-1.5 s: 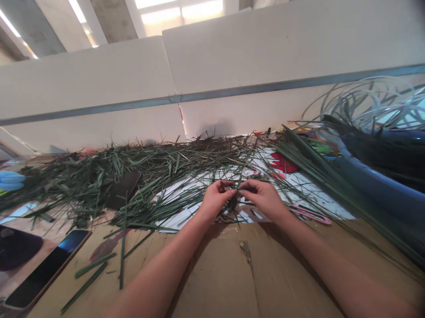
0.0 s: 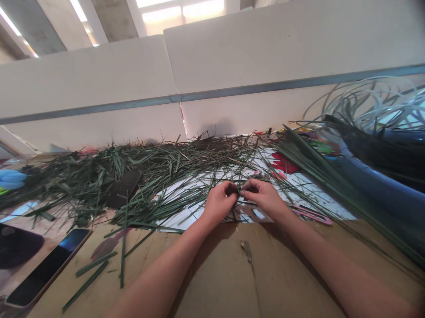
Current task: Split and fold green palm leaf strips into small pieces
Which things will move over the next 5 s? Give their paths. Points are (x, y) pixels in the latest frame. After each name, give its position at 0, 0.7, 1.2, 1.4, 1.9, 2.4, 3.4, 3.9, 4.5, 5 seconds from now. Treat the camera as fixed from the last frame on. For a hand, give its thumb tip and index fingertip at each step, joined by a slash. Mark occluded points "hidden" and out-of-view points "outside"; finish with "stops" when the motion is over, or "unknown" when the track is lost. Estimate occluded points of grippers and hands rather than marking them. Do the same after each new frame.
left hand: (235, 195)/(239, 191) (236, 193)/(240, 192) (236, 193)/(239, 194) (235, 192)/(237, 192) (233, 188)/(234, 189) (228, 183)/(229, 185) (245, 197)/(242, 194) (244, 195)/(243, 197) (242, 197)/(242, 201) (240, 195)/(241, 198)
right hand: (239, 192)/(243, 193) (241, 194)/(243, 195) (242, 195)/(242, 195) (240, 196)/(240, 192) (237, 198)/(241, 197) (236, 202)/(240, 201) (243, 189)/(246, 189) (245, 187)/(250, 189) (247, 187)/(251, 189) (249, 180)/(252, 183)

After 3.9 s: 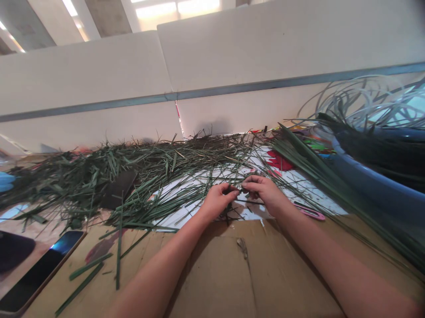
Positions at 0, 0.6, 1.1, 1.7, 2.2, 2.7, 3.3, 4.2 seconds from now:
folded green palm leaf piece: (236, 191) (237, 192) (235, 191) (234, 191) (235, 193) (233, 193) (228, 192) (227, 197)
left hand: (240, 193)/(239, 195) (239, 195)/(238, 199) (236, 193)/(237, 196) (237, 192)/(234, 197) (236, 191)/(233, 197) (236, 189)/(232, 194) (222, 183)/(225, 179) (226, 195)/(225, 196)
right hand: (241, 185)/(246, 187) (243, 185)/(247, 187) (244, 179)/(248, 181) (240, 190)/(239, 191) (241, 190)/(240, 190) (239, 188)/(241, 192) (242, 184)/(241, 184) (236, 201)/(231, 202)

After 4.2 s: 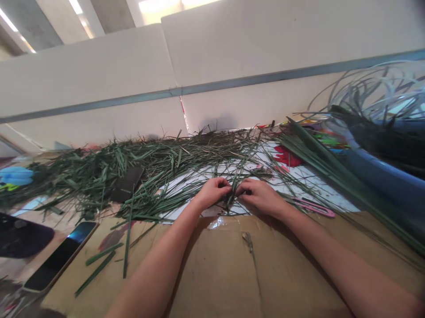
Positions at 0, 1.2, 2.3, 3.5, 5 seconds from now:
folded green palm leaf piece: (232, 192) (232, 187) (214, 168) (225, 177) (212, 172)
left hand: (231, 190)/(230, 191) (217, 190)/(226, 181) (210, 161)/(213, 162) (225, 171)/(229, 171) (201, 159)/(201, 162)
right hand: (241, 196)/(236, 197) (245, 188)/(234, 182) (238, 166)/(236, 152) (232, 179)/(239, 186) (228, 185)/(227, 182)

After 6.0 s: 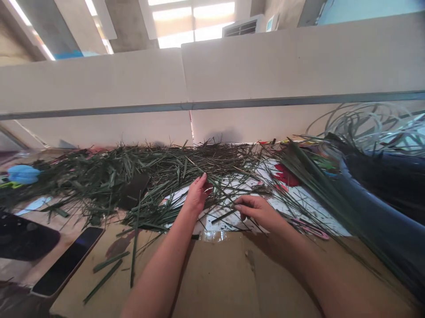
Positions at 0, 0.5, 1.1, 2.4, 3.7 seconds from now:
folded green palm leaf piece: (217, 188) (218, 186) (224, 191) (240, 209) (242, 205)
left hand: (207, 174)/(206, 179) (207, 175)/(209, 180) (213, 179)/(212, 182) (234, 197)/(233, 202) (239, 191)/(234, 196)
right hand: (235, 207)/(235, 210) (237, 204)/(237, 206) (240, 200)/(240, 206) unknown

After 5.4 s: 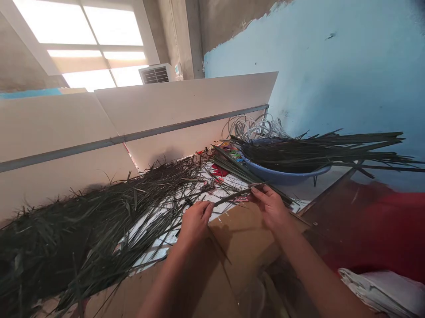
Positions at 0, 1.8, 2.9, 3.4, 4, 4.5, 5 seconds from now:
long green palm leaf: (231, 197) (234, 204) (222, 202) (223, 203) (219, 205) stops
left hand: (212, 204)/(212, 215) (217, 216)/(219, 210) (213, 213)/(215, 208) (214, 214)/(215, 210) (209, 208)/(205, 219) stops
right hand: (252, 188)/(253, 187) (248, 197)/(256, 198) (226, 203)/(228, 197) (226, 203)/(228, 199) (222, 201)/(223, 199) (226, 194)/(227, 201) (234, 189)/(236, 195)

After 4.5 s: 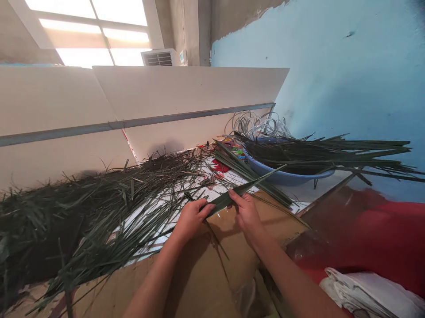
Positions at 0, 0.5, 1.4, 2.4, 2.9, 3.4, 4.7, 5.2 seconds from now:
long green palm leaf: (221, 201) (221, 200) (206, 195) (200, 203) (199, 203) (200, 205) (208, 208) (210, 207)
pink utility knife: (241, 197) (241, 197) (241, 197) (228, 194) (226, 189) hidden hidden hidden
left hand: (214, 205)/(206, 216) (213, 204)/(206, 214) (218, 191)/(211, 193) (206, 203)/(209, 194) (207, 203)/(210, 191) (208, 204)/(212, 191) (211, 210)/(218, 198) (212, 212)/(220, 199)
right hand: (229, 190)/(229, 197) (238, 185)/(239, 192) unknown

